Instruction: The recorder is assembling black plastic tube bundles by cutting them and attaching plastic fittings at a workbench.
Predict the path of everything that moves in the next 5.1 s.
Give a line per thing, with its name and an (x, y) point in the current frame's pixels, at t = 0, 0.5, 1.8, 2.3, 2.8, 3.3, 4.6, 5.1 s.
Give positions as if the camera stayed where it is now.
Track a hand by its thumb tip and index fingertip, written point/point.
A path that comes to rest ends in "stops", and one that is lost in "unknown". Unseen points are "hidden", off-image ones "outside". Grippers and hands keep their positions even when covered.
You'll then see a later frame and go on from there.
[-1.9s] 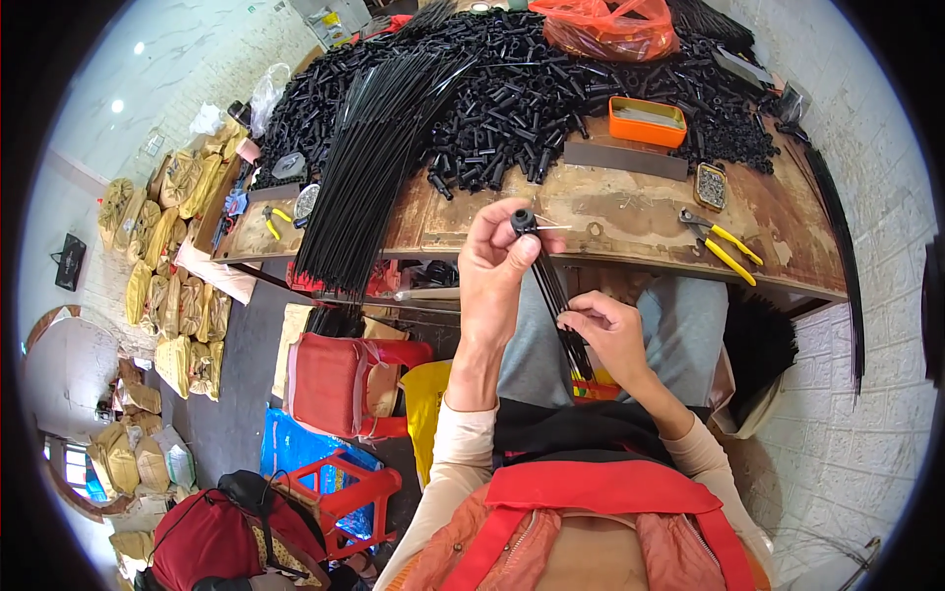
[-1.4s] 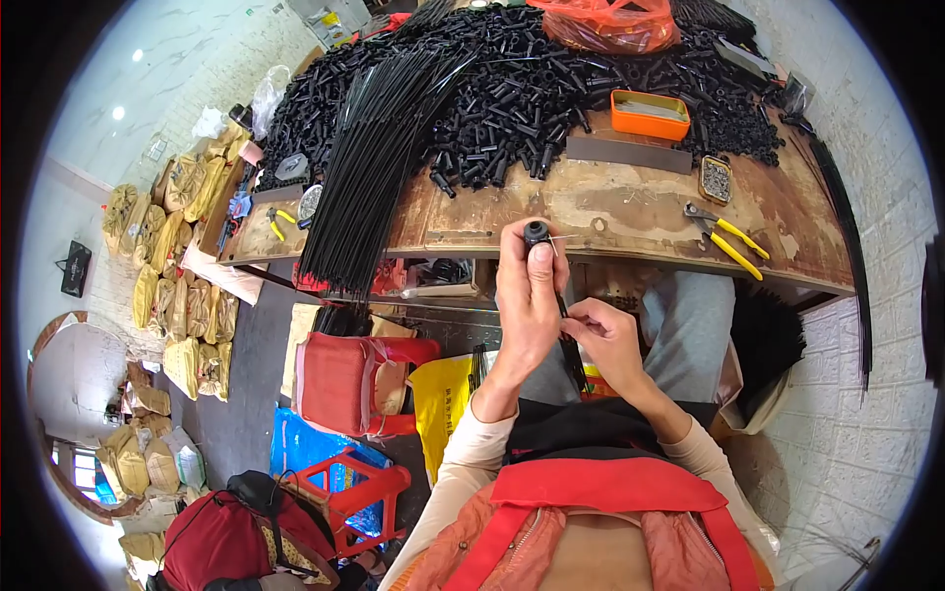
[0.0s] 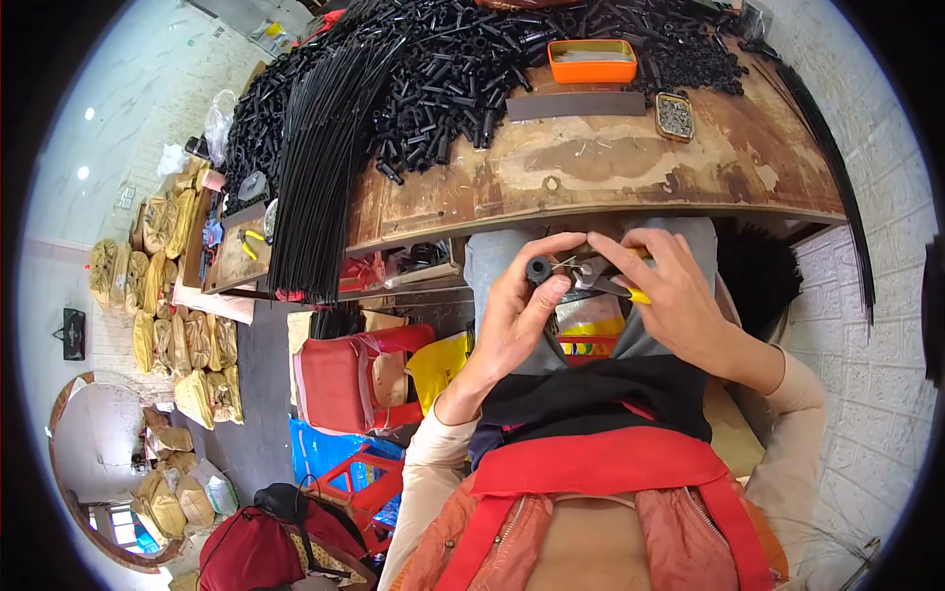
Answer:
black rib bundle with round plastic fitting: (546, 303) (541, 330) (549, 309) (549, 311) (552, 310) (539, 310) (557, 288) (567, 282)
yellow-handled end-cutting pliers: (610, 278) (591, 332) (619, 309) (618, 307) (616, 312) (662, 122) (691, 169) (693, 190)
left hand: (565, 276)/(571, 238) (569, 327)/(579, 283) (571, 303)/(588, 263) (570, 294)/(581, 264) (570, 297)/(563, 286) (536, 275)/(547, 241) (553, 248)/(588, 224) (565, 243)/(592, 221)
right hand: (630, 283)/(600, 240) (638, 352)/(610, 310) (645, 317)/(647, 285) (631, 317)/(622, 285) (623, 324)/(630, 337) (678, 140)/(673, 127) (639, 205)/(639, 199) (632, 224)/(635, 217)

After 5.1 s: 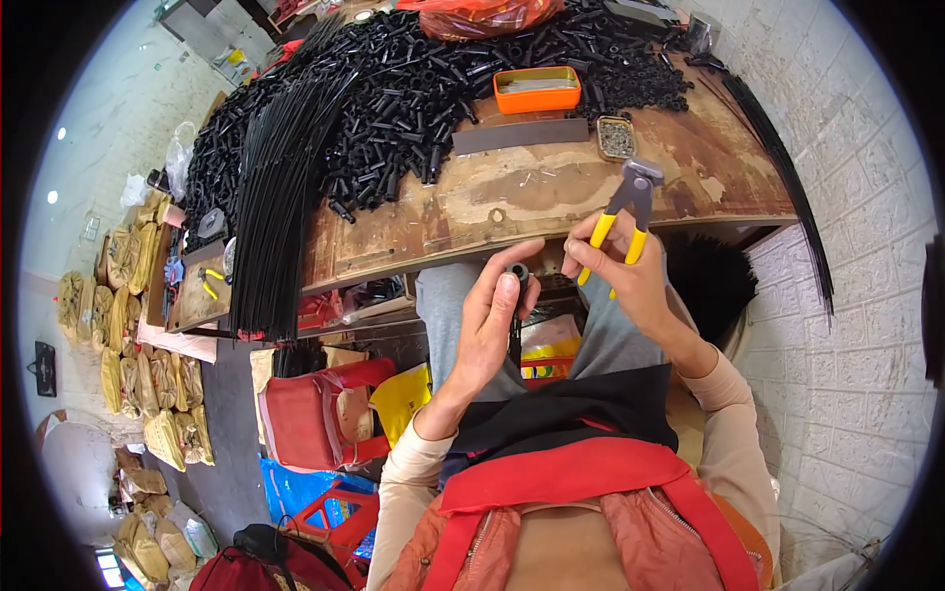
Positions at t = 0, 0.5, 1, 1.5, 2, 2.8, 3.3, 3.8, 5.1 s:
black rib bundle with round plastic fitting: (515, 310) (497, 326) (493, 331) (497, 327) (501, 312) (505, 333) (517, 315) (325, 403) hidden
yellow-handled end-cutting pliers: (625, 219) (559, 259) (556, 261) (554, 268) (565, 307) (579, 337) (591, 310) (719, 156) (713, 179)
left hand: (511, 273)/(537, 249) (476, 290)/(515, 257) (481, 292)/(520, 259) (486, 291)/(519, 253) (487, 279)/(529, 282) (504, 297)/(533, 307) (500, 274)/(535, 284) (308, 283)/(316, 260) (427, 364)/(426, 361)
right hand: (576, 249)/(579, 242) (522, 295)/(524, 293) (522, 298)/(521, 295) (521, 294)/(521, 287) (576, 328)/(574, 315) (584, 346)/(588, 361) (597, 325)/(588, 300) (721, 165)/(726, 150) (779, 176)/(784, 177)

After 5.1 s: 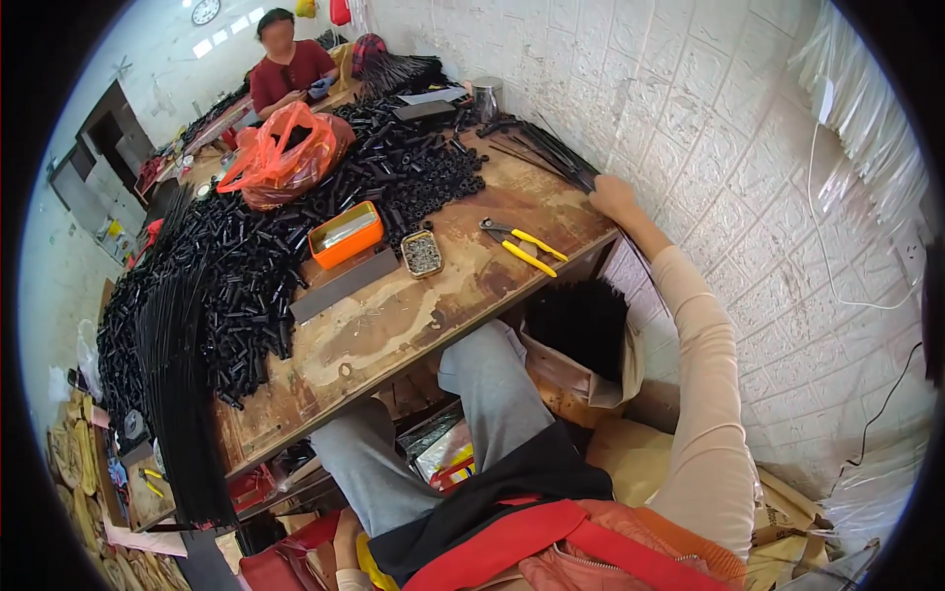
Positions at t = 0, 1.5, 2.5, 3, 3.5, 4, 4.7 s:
bunch of thin black ribs: (569, 160) (274, 374) (296, 422) (315, 385) (329, 379) (333, 383) (295, 379)
single thin black rib: hidden hidden (346, 418) (511, 172) (530, 103) (553, 142) hidden
left hand: (362, 509)/(362, 506) (290, 391)/(312, 376) (325, 443)/(337, 421) (353, 430)/(368, 409) (365, 425)/(378, 406) (367, 425)/(368, 391) (276, 379)/(319, 355)
right hand: (590, 192)/(597, 190) (261, 309)/(262, 324) (318, 364)/(331, 385) (540, 102)/(532, 133) (515, 100)/(505, 127) (558, 158)/(556, 150) (237, 282)/(222, 309)

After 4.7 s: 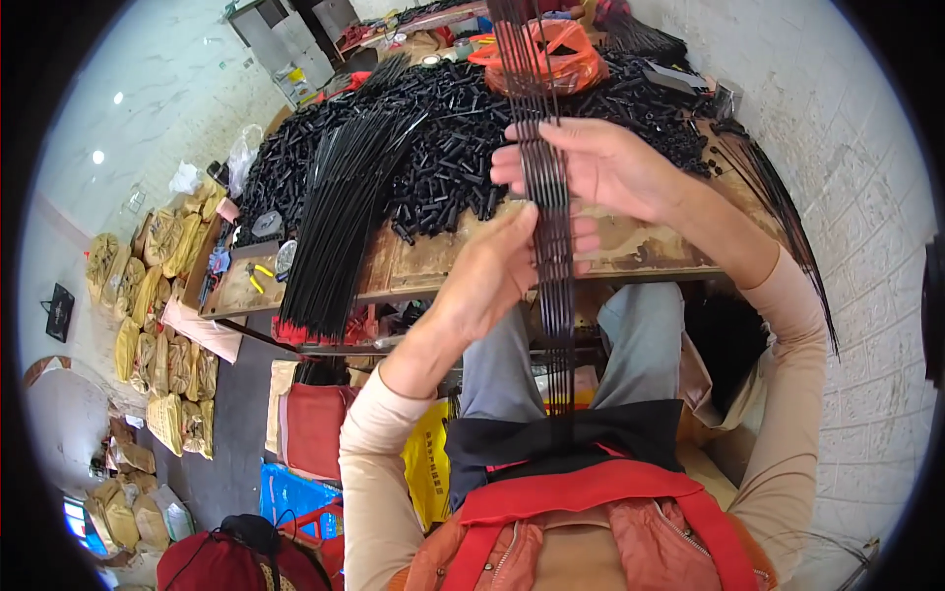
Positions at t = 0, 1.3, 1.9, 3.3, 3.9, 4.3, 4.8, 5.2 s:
bunch of thin black ribs: (549, 222) (549, 222) (551, 205) (547, 226) (545, 233) (556, 242) (562, 239) (557, 244)
thin silver wire: hidden hidden hidden (564, 201) (558, 210) (550, 227) (561, 278) (568, 302)
left hand: (535, 211)/(572, 217) (538, 232)/(545, 219) (562, 254)/(570, 219) (549, 215)/(556, 199) (548, 224)/(557, 206) (549, 283)/(551, 231) (572, 302)/(587, 249) (569, 289)/(582, 248)
right hand: (551, 118)/(509, 134) (548, 280)/(540, 266) (584, 151)/(583, 150) (622, 225)/(580, 189) (612, 222)/(585, 189) (605, 159)/(594, 143) (583, 149)/(583, 149) (579, 157)/(580, 155)

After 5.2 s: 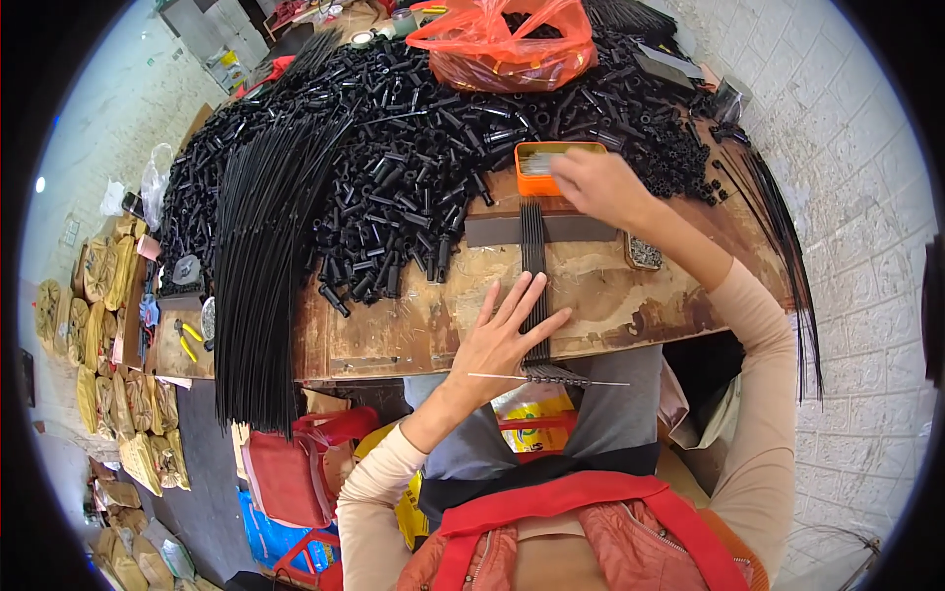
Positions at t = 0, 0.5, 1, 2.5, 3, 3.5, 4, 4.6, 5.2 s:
bunch of thin black ribs: (534, 303) (537, 307) (536, 307) (530, 364) stops
thin silver wire: (549, 380) (545, 380) (547, 379) (501, 525) stops
left hand: (549, 359)/(567, 311) (526, 363)/(569, 313) (541, 369)/(569, 312) (509, 362)/(560, 328) stops
right hand: (565, 180)/(567, 176) (564, 214)/(562, 211) (558, 210)/(549, 203) (579, 174)/(571, 172) (574, 207)/(575, 203) (571, 175)/(567, 169) (584, 219)/(560, 208) (575, 218)/(556, 211) (563, 212)/(561, 210)

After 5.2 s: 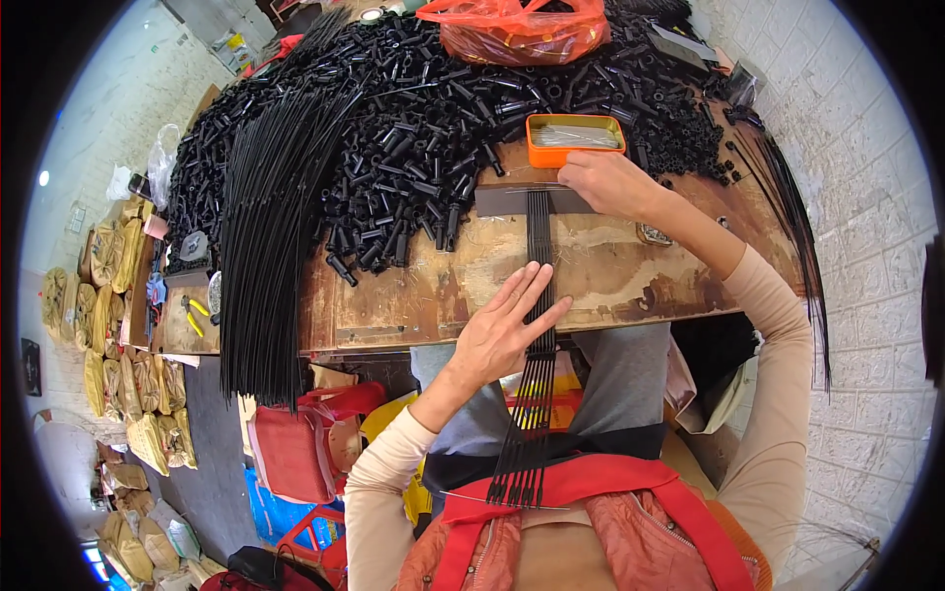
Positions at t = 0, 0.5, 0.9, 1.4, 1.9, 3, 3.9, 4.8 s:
bunch of thin black ribs: (540, 337) (540, 337) (537, 319) (535, 308) (597, 162) (583, 303) (541, 358) (548, 350)
thin silver wire: (508, 503) (508, 503) (524, 454) (532, 406) hidden hidden hidden hidden
right hand: (572, 184)/(571, 182) (571, 179)/(570, 173) (575, 182)/(574, 180) (590, 279)/(553, 220) (580, 222)/(556, 244) (605, 236)/(579, 287) (523, 354)/(523, 352) (533, 349)/(532, 350)

